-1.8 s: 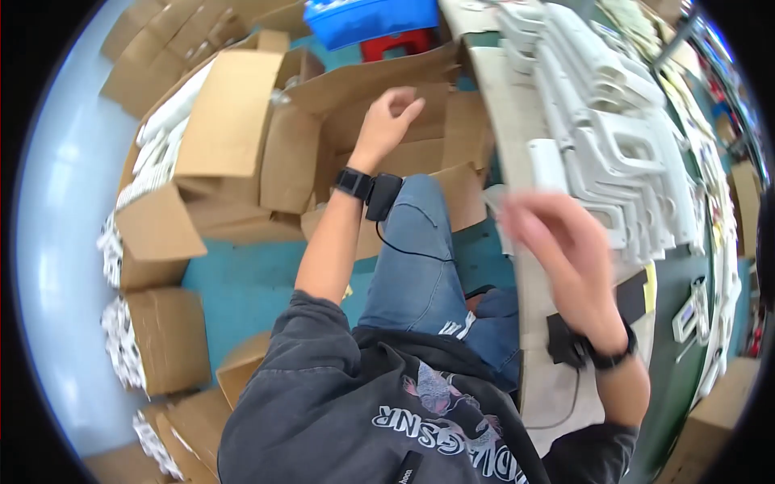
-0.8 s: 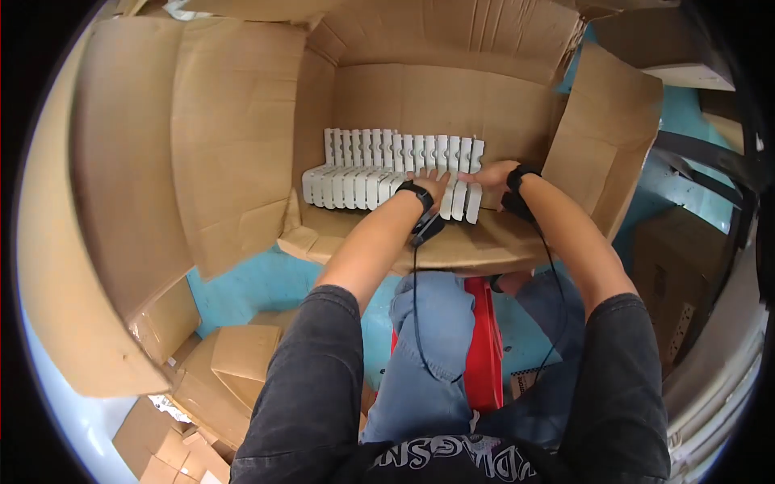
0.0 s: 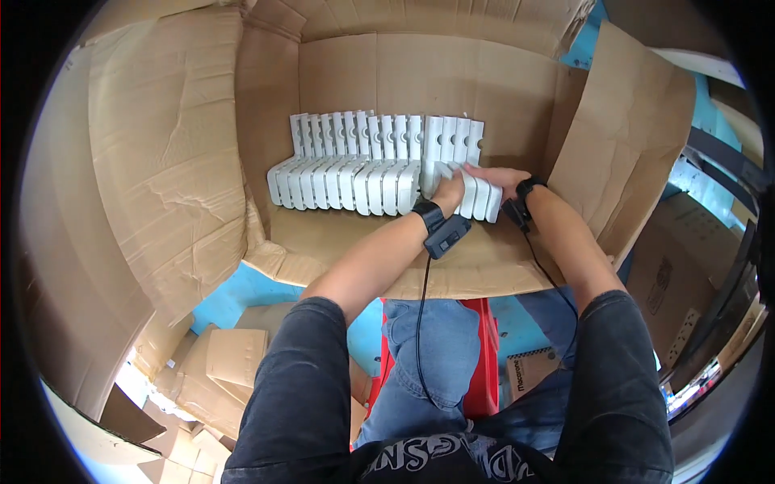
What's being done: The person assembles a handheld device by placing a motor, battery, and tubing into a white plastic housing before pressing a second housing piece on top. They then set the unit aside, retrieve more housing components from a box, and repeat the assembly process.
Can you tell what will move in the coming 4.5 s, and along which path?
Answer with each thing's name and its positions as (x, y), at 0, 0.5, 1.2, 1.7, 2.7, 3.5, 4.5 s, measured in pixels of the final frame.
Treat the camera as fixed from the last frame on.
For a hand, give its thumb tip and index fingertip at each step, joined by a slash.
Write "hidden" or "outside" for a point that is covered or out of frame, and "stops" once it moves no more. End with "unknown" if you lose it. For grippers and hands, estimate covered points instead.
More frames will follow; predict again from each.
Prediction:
bunch of white housing shells: (458, 163) (481, 76) hidden outside outside outside outside
left hand: (465, 168)/(455, 184) (490, 115)/(472, 104) outside outside outside outside/(599, 457) outside/(608, 473)
right hand: (470, 168)/(466, 186) (491, 112)/(475, 105) outside outside outside outside outside

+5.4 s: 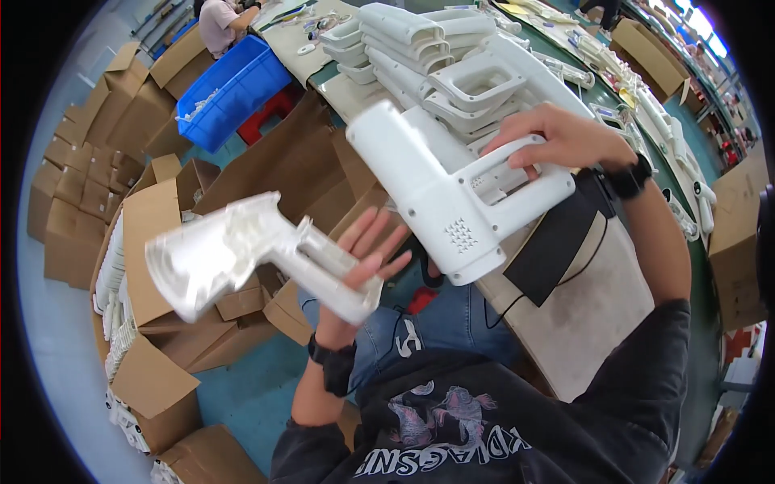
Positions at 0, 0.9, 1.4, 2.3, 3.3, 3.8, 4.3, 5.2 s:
bunch of white housing shells: (248, 252) (371, 128) (376, 179) (466, 142) stops
black foam pad sheet with yellow backing: (557, 242) (557, 242) (557, 242) (557, 242) (567, 232) (593, 251) (597, 285) (570, 314)
white housing with motor and battery: hidden hidden hidden (696, 229) (696, 246) (616, 276) (642, 260) (642, 260)
left hand: (380, 260)/(368, 212) (411, 202)/(393, 189) (470, 254)/(445, 218) (458, 229)/(443, 184) (553, 243)/(535, 205) (560, 274)/(565, 235) (556, 312)/(585, 266) (546, 322)/(561, 293)
right hand: (514, 157)/(489, 146) (506, 239)/(507, 200) (459, 260)/(439, 216) (621, 236)/(617, 205) (652, 284)/(659, 278) (561, 322)/(570, 313) (614, 272)/(625, 245) (612, 295)/(621, 277)

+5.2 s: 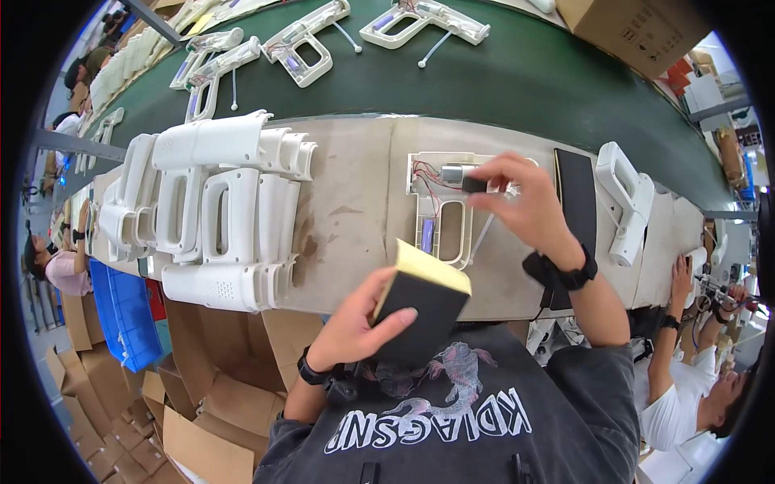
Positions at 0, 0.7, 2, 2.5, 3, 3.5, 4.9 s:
black foam pad sheet with yellow backing: (420, 305) (389, 273) (365, 224) (353, 224) stops
white housing with motor and battery: (451, 191) (451, 191) (451, 191) (469, 190) (465, 185) (465, 189) (464, 196)
white housing cover shell: (200, 157) (200, 157) (200, 157) (200, 157) (200, 157) (200, 157) (436, 158)
small black foam pad: (475, 184) (463, 173) (463, 173) (463, 173) (463, 173) (463, 173) hidden
left hand: (412, 317)/(409, 272) (391, 278)/(381, 258) (374, 223)/(356, 186) (442, 239)/(426, 183) (443, 257)/(429, 186) (413, 274)/(400, 236) (446, 226)/(372, 181)
right hand: (472, 212)/(467, 187) (429, 257)/(424, 235) (433, 252)/(428, 219) (505, 201)/(505, 182) (524, 204)/(509, 184) (533, 207)/(514, 185) (525, 219)/(508, 184)

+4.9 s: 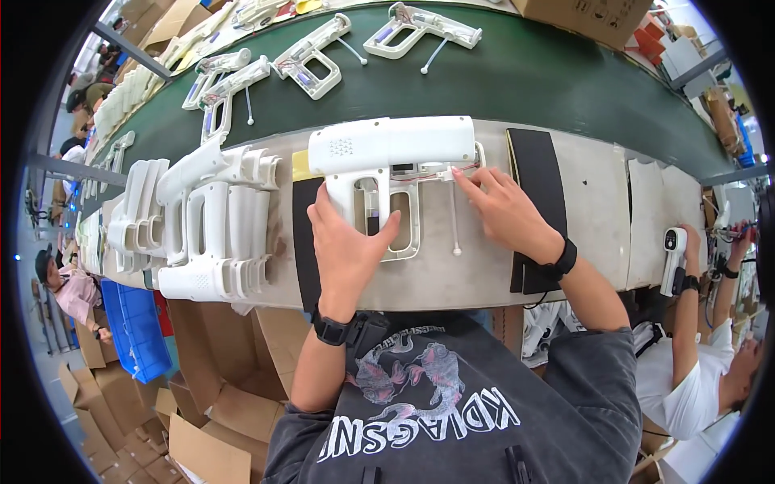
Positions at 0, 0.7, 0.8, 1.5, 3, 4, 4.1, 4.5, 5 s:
black foam pad sheet with yellow backing: (306, 230) (306, 230) (306, 230) (306, 230) (306, 230) (310, 259) (320, 257) (359, 261) (362, 287)
white housing with motor and battery: (412, 188) (409, 185) (408, 186) (408, 189) (649, 207) stops
white housing with motor and battery: (421, 29) (421, 29) (421, 29) (421, 29) (421, 29) (416, 172) (416, 183) (398, 195) (398, 195)
white housing cover shell: (375, 155) (401, 172) (402, 173) (408, 178) (649, 207) stops
left hand: (394, 217)/(322, 183) (412, 229)/(354, 199) (406, 229)/(353, 201) (376, 188)/(364, 151) (187, 271)/(165, 261) (320, 279)/(305, 245) (326, 288)/(309, 246) (361, 302)/(357, 253) (363, 318)/(355, 265)
right hand: (484, 205)/(458, 171) (480, 179)/(461, 126) (480, 178)/(462, 126) (472, 178)/(457, 136) (552, 96)/(550, 82) (415, 246)/(411, 236) (413, 259)/(409, 249) (380, 237)/(358, 216) (402, 191)/(397, 175)

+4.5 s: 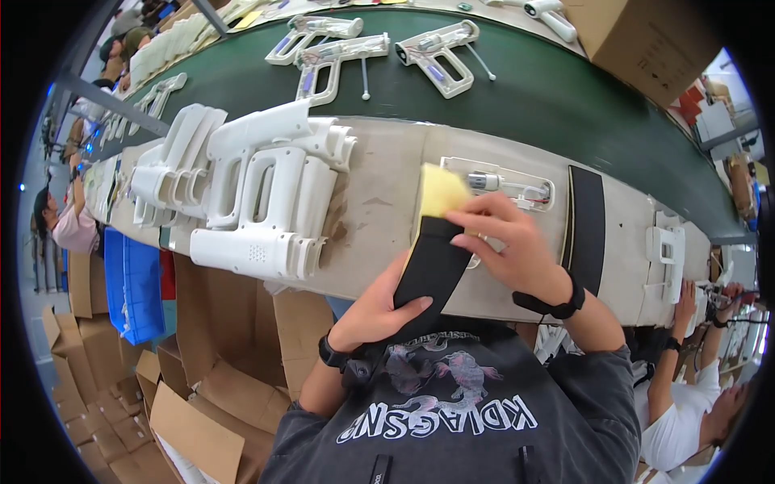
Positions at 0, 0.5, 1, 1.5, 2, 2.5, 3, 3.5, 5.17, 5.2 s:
black foam pad sheet with yellow backing: (432, 260) (428, 286) (425, 280) (400, 270) (385, 230) stops
white housing with motor and battery: (496, 190) (496, 190) (496, 190) (496, 190) (496, 190) (496, 190) (496, 190) (496, 190) (475, 199) (473, 200)
white housing cover shell: (248, 139) (248, 139) (248, 139) (248, 139) (248, 139) (248, 139) (248, 139) (257, 80) (478, 192) (477, 193)
small black foam pad: hidden (425, 244) (422, 233) (461, 209) (447, 235) (446, 235) (446, 235) (446, 235) hidden hidden
left hand: (427, 300)/(430, 252) (423, 316)/(421, 263) (423, 308)/(423, 254) (405, 287)/(394, 238) (368, 263)/(361, 235) (256, 179)/(220, 167) (245, 206)/(211, 184) (283, 263)/(245, 243) (435, 196)/(444, 157) (435, 194)/(444, 156)
right hand: (464, 241)/(452, 216) (479, 201)/(477, 185) (479, 206)/(475, 181) (469, 223)/(452, 206) (466, 241)/(439, 229) (478, 240)/(451, 226) (321, 127)/(296, 92) (352, 83)/(339, 42) (540, 207)/(528, 169) (538, 206)/(526, 169)

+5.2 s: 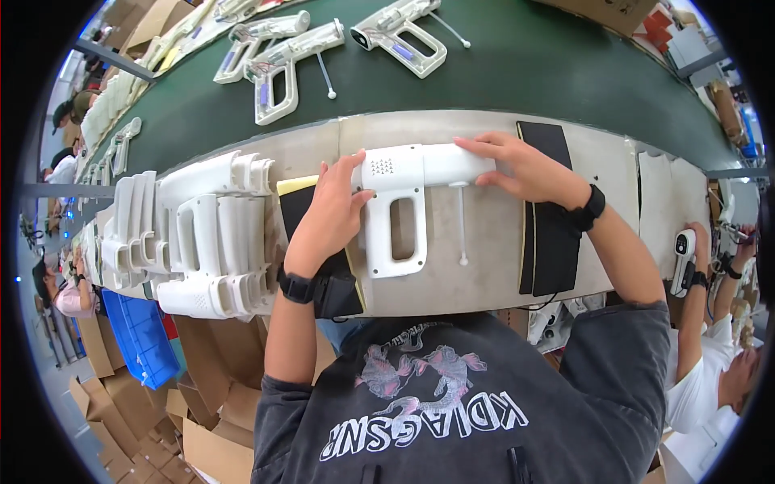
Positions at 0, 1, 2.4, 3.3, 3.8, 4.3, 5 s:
black foam pad sheet with yellow backing: (309, 236) (309, 236) (309, 236) (309, 236) (309, 236) (309, 236) (322, 272)
white housing with motor and battery: (406, 186) (649, 192) stops
white housing with motor and battery: (397, 33) (397, 33) (439, 176) (430, 182) (434, 185) (430, 201) (424, 224)
white housing cover shell: (406, 178) (649, 192) stops
left hand: (361, 191)/(358, 149) (462, 88)/(405, 58) (109, 96)/(146, 65) (121, 310)/(116, 307) (101, 423)/(95, 418) unknown
right hand: (484, 175)/(459, 136) (667, 234)/(664, 227) (437, 250)/(441, 241) (434, 234)/(440, 225) (435, 235)/(441, 225) (422, 268)/(421, 248) (370, 233)/(357, 207)

